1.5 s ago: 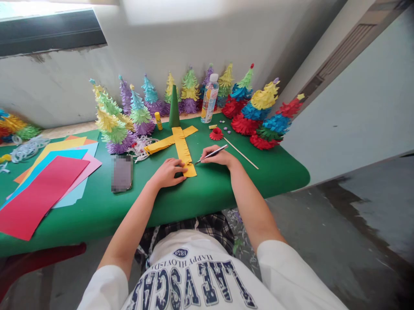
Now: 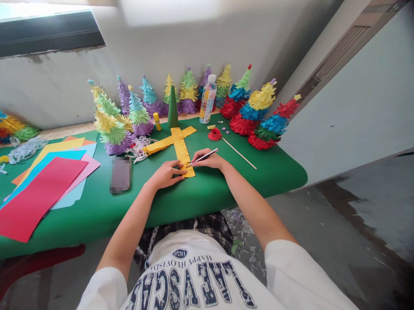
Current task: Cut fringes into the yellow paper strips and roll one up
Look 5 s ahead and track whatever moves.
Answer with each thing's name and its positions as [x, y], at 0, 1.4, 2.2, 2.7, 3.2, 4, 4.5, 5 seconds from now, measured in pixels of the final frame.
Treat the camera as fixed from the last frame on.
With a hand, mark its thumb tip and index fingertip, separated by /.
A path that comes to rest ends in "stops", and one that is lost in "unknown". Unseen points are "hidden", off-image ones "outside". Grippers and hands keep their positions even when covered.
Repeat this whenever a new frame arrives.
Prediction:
pen-style craft knife: [204, 157] [212, 156] [205, 158] [207, 159] [205, 160] [206, 160] [210, 160] [214, 158]
right hand: [192, 167]/[192, 163] [199, 165]/[201, 163] [193, 166]/[193, 163] [193, 167]/[194, 165] [193, 169]/[193, 166] [194, 170]/[194, 167] [197, 169]/[198, 167] [201, 167]/[204, 166]

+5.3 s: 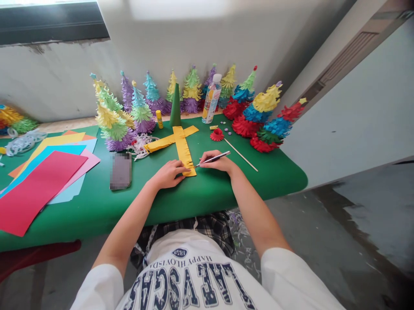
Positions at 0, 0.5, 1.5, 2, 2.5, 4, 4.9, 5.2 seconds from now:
right hand: [200, 167]/[202, 164] [196, 169]/[197, 166] [195, 170]/[195, 168] [195, 171]/[194, 168] [195, 170]/[195, 168] [199, 170]/[201, 168] [199, 170]/[200, 167] [196, 170]/[197, 167]

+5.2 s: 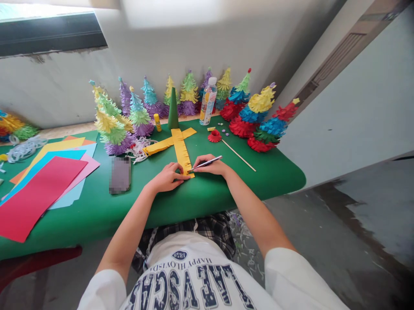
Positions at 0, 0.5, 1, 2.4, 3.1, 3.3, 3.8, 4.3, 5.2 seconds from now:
pen-style craft knife: [206, 163] [208, 165] [206, 165] [210, 165] [214, 164] [212, 164] [220, 155] [223, 153] [232, 151]
left hand: [183, 180]/[192, 178] [182, 185]/[187, 180] [184, 186]/[188, 179] [200, 192]/[188, 178] [204, 194]/[190, 178] [204, 195]/[191, 177] [194, 185]/[187, 175] [187, 173]/[187, 175] [156, 176]/[156, 176]
right hand: [195, 172]/[195, 169] [194, 174]/[195, 171] [194, 175]/[194, 172] [198, 174]/[200, 172] [200, 172]/[203, 170] [199, 173]/[201, 171] [202, 158]/[205, 156] [206, 151]/[209, 151] [214, 145]/[217, 146]

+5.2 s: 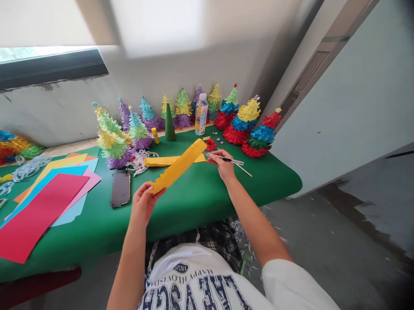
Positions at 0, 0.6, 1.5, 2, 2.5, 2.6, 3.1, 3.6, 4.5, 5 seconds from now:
yellow fringed paper strip: [179, 166] [188, 179] [192, 180] [182, 186] [187, 183] [189, 183] [195, 181] [189, 177] [195, 179] [200, 181]
pen-style craft knife: [225, 159] [184, 140] [185, 147] stops
thin wooden stick: [239, 166] [239, 166] [239, 166] [239, 166] [239, 166] [239, 166] [239, 166] [239, 166] [239, 166] [231, 160]
left hand: [155, 187]/[156, 187] [167, 195]/[165, 187] [169, 189]/[168, 189] [164, 188]/[163, 186] [164, 188]/[163, 188] [164, 188]/[163, 188] [165, 188]/[163, 188] [163, 187]/[160, 190] [163, 190]/[171, 191] [164, 198]/[175, 190]
right hand: [209, 154]/[212, 155] [196, 145]/[192, 144] [167, 192]/[167, 189] [181, 190]/[183, 188] [195, 186]/[199, 185] [198, 184]/[200, 184] [211, 185]/[212, 181] [208, 176]/[211, 177] [226, 170]/[217, 171] [239, 164]/[240, 164]

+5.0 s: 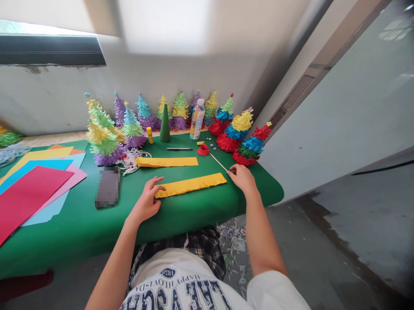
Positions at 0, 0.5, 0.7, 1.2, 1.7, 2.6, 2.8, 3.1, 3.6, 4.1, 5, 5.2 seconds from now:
thin wooden stick: [223, 166] [214, 167] [184, 184] [175, 183] [176, 184] [176, 183] [176, 183] [176, 183] [176, 183] [179, 182] stops
left hand: [154, 200]/[166, 192] [147, 180]/[149, 176] [154, 179]/[157, 178] [160, 187]/[166, 188] [159, 186]/[165, 188] [161, 187]/[166, 186] [161, 188]/[167, 185] [161, 188]/[166, 186] [161, 186]/[167, 187] [166, 187]/[168, 189] stops
right hand: [229, 170]/[230, 170] [221, 171]/[219, 172] [192, 181]/[192, 184] [187, 182]/[180, 185] [188, 181]/[185, 184] [190, 181]/[186, 183] [191, 181]/[187, 183] [191, 181]/[187, 182] [189, 182]/[186, 182] [190, 181]/[186, 184] [198, 180]/[190, 183] [199, 179]/[192, 183]

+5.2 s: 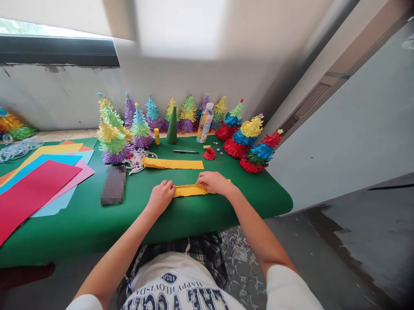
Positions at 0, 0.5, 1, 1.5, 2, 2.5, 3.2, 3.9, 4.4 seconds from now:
yellow fringed paper strip: [195, 189] [195, 190] [194, 190] [194, 191] [193, 190] [188, 187] stops
left hand: [172, 188]/[172, 192] [172, 189]/[172, 191] [168, 189]/[173, 191] [167, 187]/[172, 190] [167, 188]/[172, 189] [163, 187]/[166, 189] [168, 186]/[168, 189] [167, 188]/[168, 190] [166, 191]/[168, 192]
right hand: [205, 183]/[197, 186] [203, 185]/[200, 188] [203, 187]/[201, 190] [204, 186]/[200, 189] [200, 183]/[196, 184] [197, 182]/[192, 183] [193, 183]/[191, 186] [192, 184]/[190, 188] [192, 187]/[189, 187]

